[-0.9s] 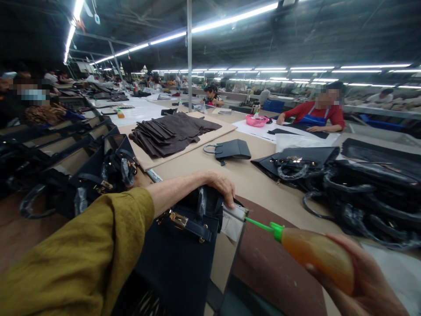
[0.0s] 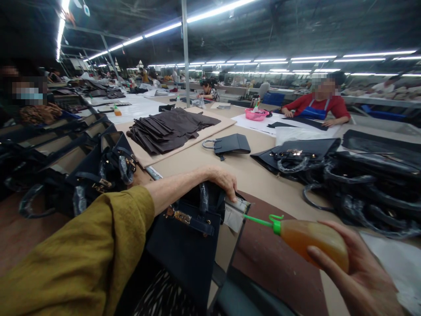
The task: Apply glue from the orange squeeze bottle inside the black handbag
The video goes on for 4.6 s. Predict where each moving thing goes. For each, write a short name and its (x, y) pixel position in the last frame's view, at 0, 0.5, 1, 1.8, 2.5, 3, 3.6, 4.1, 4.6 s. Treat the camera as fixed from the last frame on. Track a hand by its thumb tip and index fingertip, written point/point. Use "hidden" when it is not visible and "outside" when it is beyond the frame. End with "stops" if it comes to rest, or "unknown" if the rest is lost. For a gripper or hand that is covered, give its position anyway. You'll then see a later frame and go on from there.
black handbag with gold clasp: (191, 240) (194, 239) (196, 239) (197, 239) (198, 237) (199, 234) (219, 191) stops
orange squeeze bottle with green nozzle: (310, 242) (309, 252) (308, 253) (321, 251) (306, 259) (315, 248) (320, 237) (297, 217) (285, 227)
left hand: (236, 207)/(230, 203) (236, 206)/(230, 202) (237, 205)/(231, 202) (238, 208)/(231, 202) (239, 204)/(232, 201) (239, 203)/(232, 201) (254, 173)/(249, 171) (248, 177)/(245, 174) (247, 177)/(244, 173)
right hand: (310, 242)/(319, 223) (308, 256)/(316, 234) (308, 258)/(317, 236) (317, 260)/(331, 235) (306, 268)/(316, 243) (314, 255)/(326, 235) (321, 237)/(330, 226) (295, 220)/(308, 208) (284, 232)/(294, 217)

